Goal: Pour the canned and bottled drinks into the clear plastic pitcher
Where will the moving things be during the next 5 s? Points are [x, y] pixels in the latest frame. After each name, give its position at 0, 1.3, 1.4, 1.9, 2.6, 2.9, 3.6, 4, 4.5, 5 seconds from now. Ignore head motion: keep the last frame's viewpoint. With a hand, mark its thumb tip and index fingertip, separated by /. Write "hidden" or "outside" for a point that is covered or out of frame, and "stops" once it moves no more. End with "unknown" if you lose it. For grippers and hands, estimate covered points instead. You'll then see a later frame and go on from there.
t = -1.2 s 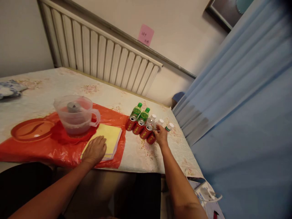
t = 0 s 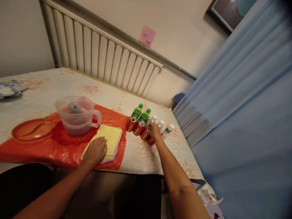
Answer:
right hand: [148, 130]/[147, 127] [150, 142]/[155, 139] [150, 142]/[155, 139] [150, 142]/[155, 139] [150, 142]/[155, 139] [150, 142]/[155, 140] [149, 142]/[154, 142] [149, 143]/[154, 144] [149, 149]/[152, 149] [129, 145]/[132, 145]

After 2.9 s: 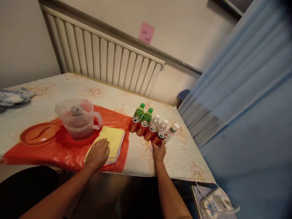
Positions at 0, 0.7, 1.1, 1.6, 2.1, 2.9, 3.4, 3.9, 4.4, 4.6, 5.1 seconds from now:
green drink can: [77, 113] [77, 113] [77, 113] [77, 113] [77, 113] [77, 113] [99, 122] [122, 131] [113, 145] [112, 145] [106, 150]
left hand: [108, 147]/[109, 142] [107, 148]/[110, 144] [106, 149]/[110, 145] [106, 151]/[109, 147] [110, 148]/[110, 147] [113, 152]/[112, 150] [110, 149]/[111, 148] [110, 153]/[111, 135] [108, 154]/[109, 138] [107, 153]/[108, 138] [93, 162]/[102, 144]
right hand: [154, 142]/[159, 140] [153, 143]/[158, 142] [153, 144]/[158, 144] [153, 150]/[157, 150] [132, 146]/[135, 146] [77, 106]/[77, 103] unknown

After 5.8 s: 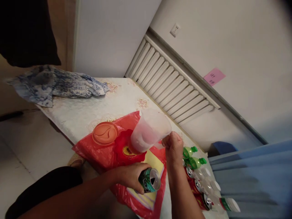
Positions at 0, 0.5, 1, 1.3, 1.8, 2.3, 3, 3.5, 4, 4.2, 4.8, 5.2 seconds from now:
green drink can: [149, 180] [146, 158] [140, 141] stops
clear plastic pitcher: [150, 131] [172, 132] [171, 137] [164, 138] stops
left hand: [142, 197]/[152, 175] [142, 170]/[149, 153] [139, 150]/[141, 135] [137, 147]/[139, 133] stops
right hand: [171, 131]/[171, 143] [197, 126]/[201, 139] [187, 127]/[192, 136] [178, 130]/[184, 137] [174, 132]/[180, 138] [173, 133]/[179, 138] stops

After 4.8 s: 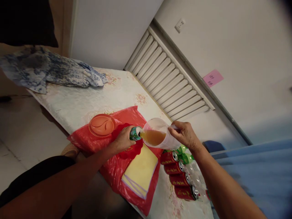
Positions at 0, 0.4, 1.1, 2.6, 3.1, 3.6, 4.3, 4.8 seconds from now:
green drink can: [136, 134] [136, 134] [136, 134] [136, 134] [136, 134] [135, 130] [134, 113] [149, 106]
clear plastic pitcher: [160, 134] [160, 134] [160, 134] [162, 144] [169, 149] [170, 158] [155, 136] [144, 137]
left hand: [133, 141]/[137, 129] [133, 142]/[137, 129] [133, 142]/[136, 130] [133, 142]/[136, 129] [134, 142]/[137, 129] [137, 141]/[136, 126] [137, 126]/[135, 108] [149, 118]/[149, 102]
right hand: [169, 128]/[175, 133] [169, 128]/[175, 133] [169, 128]/[177, 133] [179, 137]/[181, 145] [190, 147]/[192, 158] [190, 158]/[187, 167] [171, 139]/[168, 147] [159, 139]/[157, 146]

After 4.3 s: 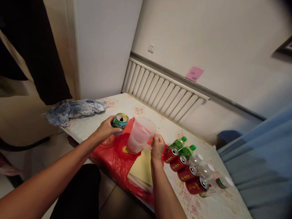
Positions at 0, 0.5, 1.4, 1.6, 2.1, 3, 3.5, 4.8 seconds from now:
green drink can: [120, 122] [128, 115] [138, 119] [138, 119] [138, 120] [137, 120] [137, 119] [135, 120]
clear plastic pitcher: [141, 135] [135, 138] stops
left hand: [122, 130]/[120, 119] [129, 122]/[129, 112] [135, 125]/[139, 119] [135, 125]/[140, 119] [132, 124]/[140, 118] [132, 124]/[138, 118] [134, 125]/[138, 118] [132, 123]/[136, 118]
right hand: [156, 134]/[156, 142] [148, 137]/[149, 144] stops

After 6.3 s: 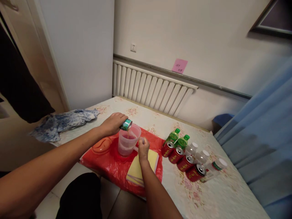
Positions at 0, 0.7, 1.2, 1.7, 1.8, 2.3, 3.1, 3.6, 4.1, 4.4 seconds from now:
green drink can: [126, 124] [118, 124] [106, 132] [120, 138] [122, 138] [121, 136] [122, 137] stops
clear plastic pitcher: [129, 140] [129, 139] [131, 131] [136, 127] [137, 127] [133, 131] [130, 132] stops
left hand: [122, 125]/[128, 122] [117, 131]/[119, 120] [111, 135]/[105, 129] [122, 143]/[120, 134] [123, 143]/[121, 134] [123, 141]/[121, 133] [123, 142]/[121, 133] stops
right hand: [141, 138]/[141, 144] [141, 138]/[141, 144] [145, 130]/[146, 136] [148, 118]/[152, 125] [148, 119]/[152, 125] [141, 122]/[146, 126] [136, 123]/[141, 126] stops

